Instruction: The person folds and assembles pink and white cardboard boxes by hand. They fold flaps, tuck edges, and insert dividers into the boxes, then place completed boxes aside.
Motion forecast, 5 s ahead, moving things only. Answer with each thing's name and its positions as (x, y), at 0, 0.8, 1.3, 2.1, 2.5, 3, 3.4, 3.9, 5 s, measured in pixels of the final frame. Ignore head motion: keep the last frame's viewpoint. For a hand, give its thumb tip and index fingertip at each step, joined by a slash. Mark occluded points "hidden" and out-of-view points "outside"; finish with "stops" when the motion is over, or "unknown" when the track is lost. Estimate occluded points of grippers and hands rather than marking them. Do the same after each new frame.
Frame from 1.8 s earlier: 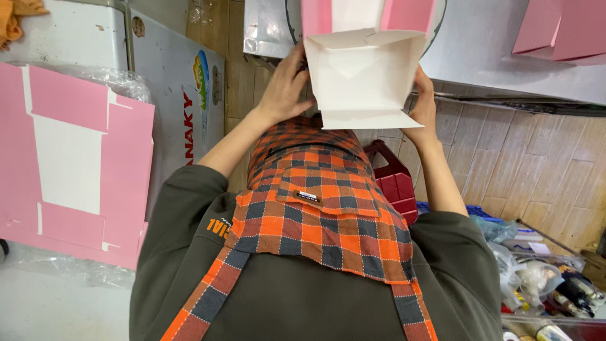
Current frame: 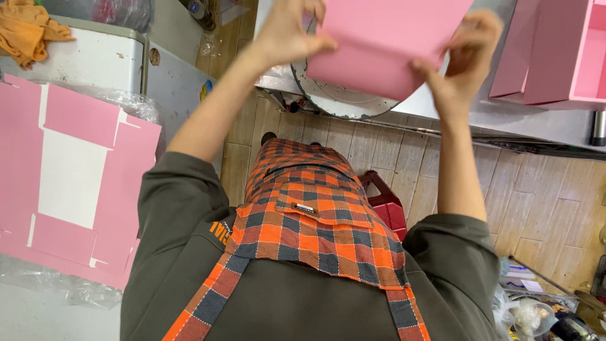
pink and white cardboard box: (383, 33) (377, 49) (381, 53) (382, 59) (361, 57) (341, 57) (337, 62) (337, 64) (343, 64)
left hand: (336, 46)/(321, 22) (344, 88)/(342, 70) (361, 88)/(362, 82) (374, 101)/(378, 91) (418, 114)/(418, 93) (395, 100)/(411, 51) (392, 102)/(409, 52) (397, 102)/(409, 46) (408, 110)/(413, 42)
right hand: (414, 63)/(451, 41) (392, 95)/(401, 80) (373, 92)/(383, 84) (404, 104)/(407, 63) (455, 56)/(480, 35) (428, 48)/(439, 6) (428, 48)/(445, 8) (428, 48)/(448, 9) (448, 48)/(435, 27)

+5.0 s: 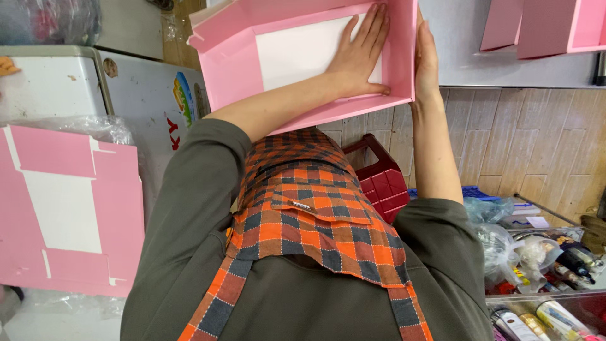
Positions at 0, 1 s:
right hand: (422, 26)/(406, 0) (414, 47)/(404, 22)

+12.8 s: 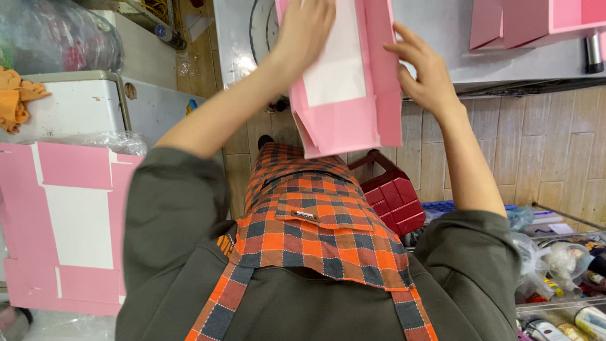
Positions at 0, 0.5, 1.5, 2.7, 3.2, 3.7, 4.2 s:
pink and white cardboard box: (343, 57) (339, 76) (334, 83) (346, 64) (349, 59) (344, 65) (347, 75)
left hand: (323, 38)/(327, 12) (289, 157)/(291, 121) (301, 97)/(295, 91) (335, 104)/(336, 94) (352, 111)/(333, 75) (348, 156)/(338, 140) (297, 126)/(294, 125)
right hand: (402, 67)/(387, 44) (397, 159)/(392, 89) (361, 119)/(366, 116) (338, 83)/(343, 67) (342, 64)/(351, 67) (347, 52)/(358, 55) (409, 64)/(421, 49)

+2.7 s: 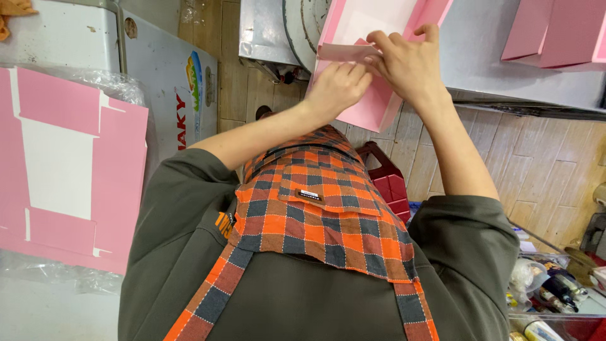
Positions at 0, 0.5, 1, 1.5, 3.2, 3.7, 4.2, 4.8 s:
pink and white cardboard box: (377, 38) (379, 34) (374, 39) (376, 51) hidden outside (423, 2) (343, 8)
left hand: (355, 81)/(360, 70) (370, 91)/(357, 48) (359, 138)/(352, 120) (313, 98)/(308, 96) unknown
right hand: (366, 58)/(376, 41) (374, 37)/(382, 42) (382, 24)/(392, 31) (446, 51)/(464, 36) unknown

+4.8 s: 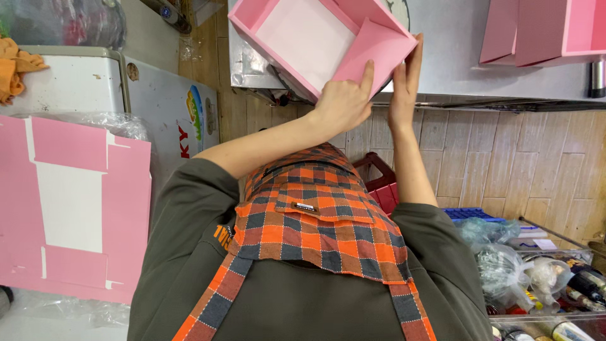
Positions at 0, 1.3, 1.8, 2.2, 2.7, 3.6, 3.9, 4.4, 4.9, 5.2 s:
pink and white cardboard box: (322, 40) (326, 51) (323, 53) (324, 55) (325, 53) (324, 64) (323, 65) (324, 48) (323, 44) (324, 61)
left hand: (367, 107)/(363, 68) (365, 81)/(378, 45) (360, 83)/(384, 41) (364, 81)/(382, 43) (366, 81)/(381, 42) (371, 108)/(379, 43) (372, 112)/(379, 43) (375, 93)/(378, 42) (368, 61)/(373, 39) (367, 37)/(377, 29)
right hand: (395, 62)/(420, 37) (403, 30)/(413, 8) (408, 36)/(411, 11) (416, 35)/(409, 11) (418, 35)/(410, 11) (413, 41)/(405, 18) (410, 42)/(405, 21) (407, 28)/(392, 26) (389, 27)/(394, 31) (380, 17)/(388, 24)

